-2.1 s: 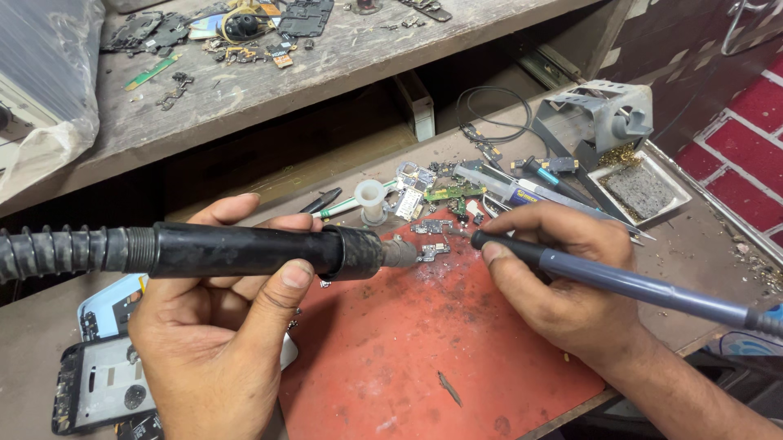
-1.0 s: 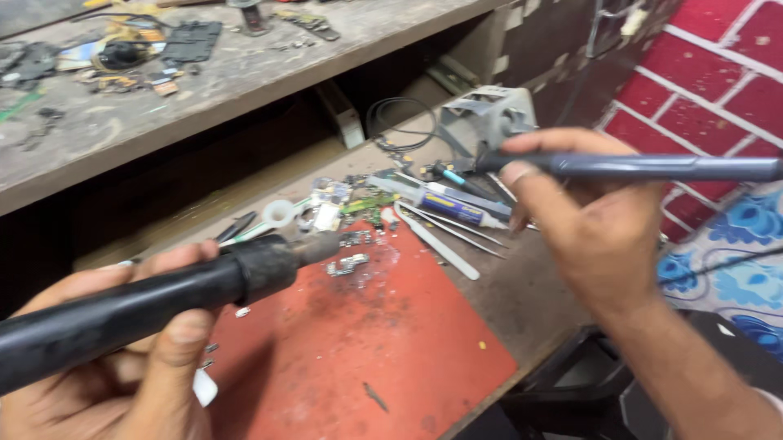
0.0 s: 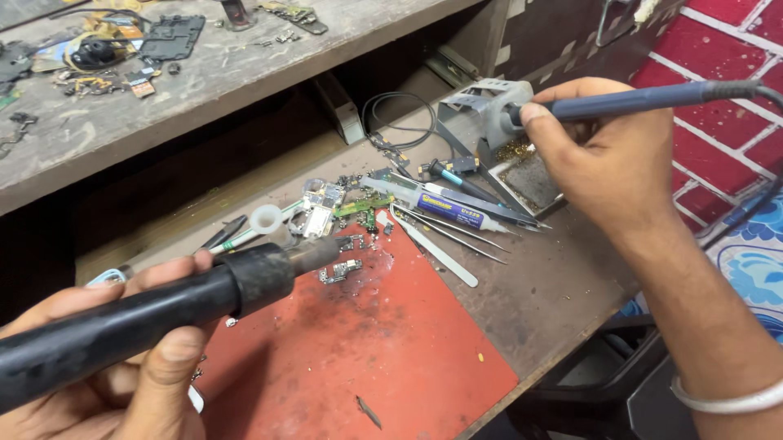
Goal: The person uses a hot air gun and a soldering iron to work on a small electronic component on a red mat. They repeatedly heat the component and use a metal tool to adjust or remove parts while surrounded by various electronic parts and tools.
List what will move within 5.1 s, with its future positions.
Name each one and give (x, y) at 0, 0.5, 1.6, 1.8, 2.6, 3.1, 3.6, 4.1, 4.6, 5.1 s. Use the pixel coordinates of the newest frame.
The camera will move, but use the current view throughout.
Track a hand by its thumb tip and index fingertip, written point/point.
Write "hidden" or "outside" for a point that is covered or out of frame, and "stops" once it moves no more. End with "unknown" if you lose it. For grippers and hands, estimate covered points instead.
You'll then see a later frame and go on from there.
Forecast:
black hot air gun: (159, 313) (266, 192) (290, 181) (278, 188) (143, 301) (141, 308) (143, 311) stops
blue soldering iron: (618, 103) (610, 119) (594, 122) stops
curved silver tweezers: (438, 253) (438, 253) (421, 248) (423, 251) (410, 217) (406, 234) (411, 241) (409, 249) stops
left hand: (187, 316)/(110, 293) (322, 203)/(259, 147) (326, 200)/(266, 147) (323, 204)/(262, 148) (182, 313)/(111, 271) (180, 320)/(115, 281) (184, 321)/(117, 285) (189, 322)/(123, 286) (180, 324)/(116, 283) (191, 325)/(117, 286)
right hand: (529, 110)/(533, 105) (526, 124)/(533, 120) (424, 254)/(440, 243) (432, 251)/(443, 244) (425, 224)/(415, 201) (405, 239)/(396, 227) (413, 247)/(402, 239) (406, 252)/(398, 243) stops

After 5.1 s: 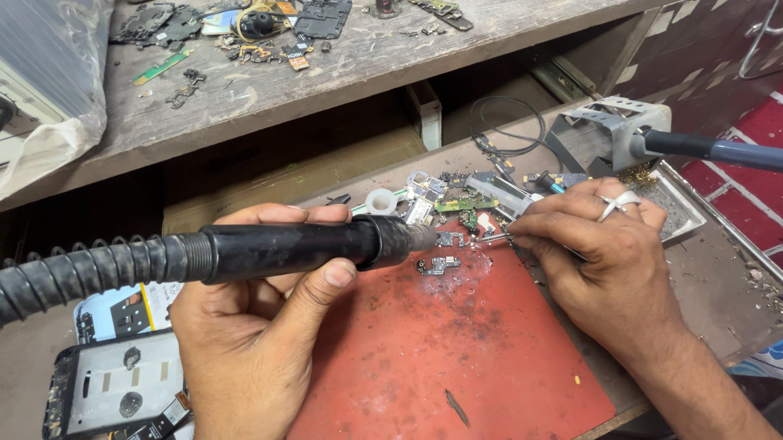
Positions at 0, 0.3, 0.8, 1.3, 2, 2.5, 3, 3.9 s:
curved silver tweezers: (548, 241) (549, 240) (549, 241) (559, 251) (559, 250) (558, 254) (557, 257) (550, 254)
right hand: (527, 243)/(520, 234) (526, 243)/(519, 231) (522, 241)/(518, 232) (535, 255)/(531, 246) (539, 254)/(537, 241) (537, 260)/(533, 243) (532, 265)/(529, 251) (555, 270)/(527, 260)

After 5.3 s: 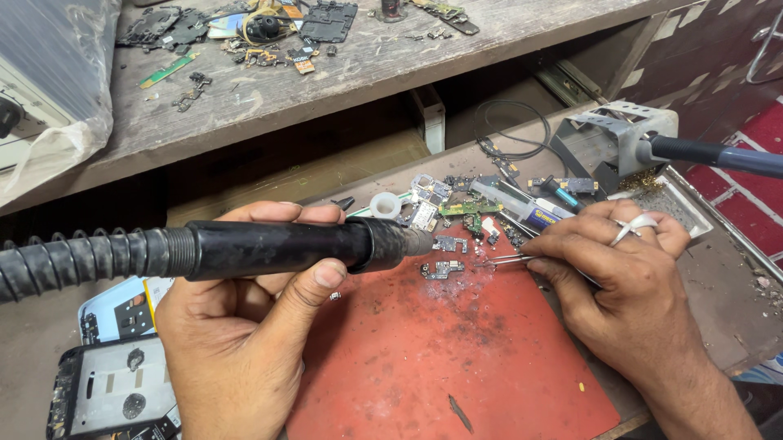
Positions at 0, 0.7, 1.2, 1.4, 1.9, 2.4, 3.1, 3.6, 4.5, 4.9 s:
black hot air gun: (303, 247) (299, 243) (285, 236) (281, 233) (291, 236) (318, 249) (322, 251) (310, 245) (306, 251) (295, 247)
curved silver tweezers: (560, 259) (559, 260) (530, 263) (524, 265) (524, 268) (530, 260) (526, 263) (525, 267) (524, 270) (520, 274)
left hand: (333, 265)/(291, 211) (325, 264)/(279, 209) (311, 253)/(262, 182) (302, 246)/(237, 164) (318, 252)/(253, 170) (341, 269)/(278, 187) (344, 273)/(280, 188) (333, 262)/(265, 180) (332, 267)/(271, 184) (327, 263)/(262, 180)
right hand: (536, 265)/(535, 253) (534, 264)/(535, 252) (511, 271)/(506, 258) (506, 273)/(498, 261) (505, 277)/(497, 263) (511, 270)/(508, 259) (508, 273)/(502, 258) (502, 273)/(499, 262) (497, 276)/(494, 265) (493, 275)/(494, 268)

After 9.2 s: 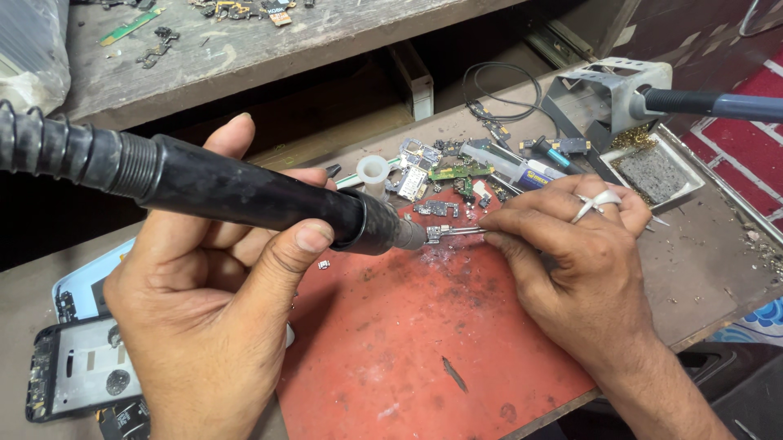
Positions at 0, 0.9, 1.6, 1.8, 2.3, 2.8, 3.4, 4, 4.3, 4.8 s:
black hot air gun: (286, 204) (286, 204) (288, 204) (288, 203) (265, 199) (270, 200) stops
left hand: (318, 223)/(241, 127) (318, 223)/(241, 126) (317, 225)/(243, 126) (320, 224)/(242, 126) (298, 213)/(206, 122) (305, 215)/(215, 122) (308, 217)/(222, 120) (304, 217)/(219, 121) (306, 216)/(220, 119) (305, 220)/(223, 125)

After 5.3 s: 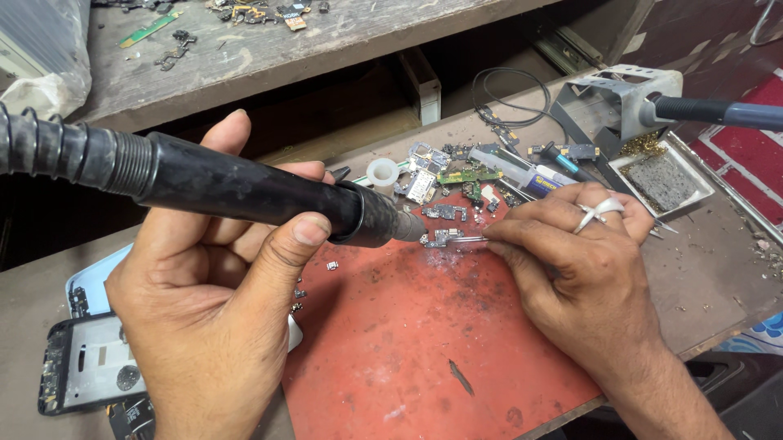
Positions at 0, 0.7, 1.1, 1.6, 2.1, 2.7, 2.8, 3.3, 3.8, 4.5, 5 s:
curved silver tweezers: (525, 237) (522, 236) (523, 236) (521, 237) (522, 236) (527, 238) (527, 238) (527, 239) (534, 233) (542, 235) (540, 245)
right hand: (495, 247)/(496, 238) (491, 246)/(493, 234) (488, 247)/(490, 233) (488, 247)/(489, 235) (494, 245)/(493, 234) (499, 246)/(498, 239) (499, 246)/(497, 239) (499, 245)/(495, 239) (505, 237)/(503, 227) (526, 223)/(544, 217) (720, 145)/(766, 144)

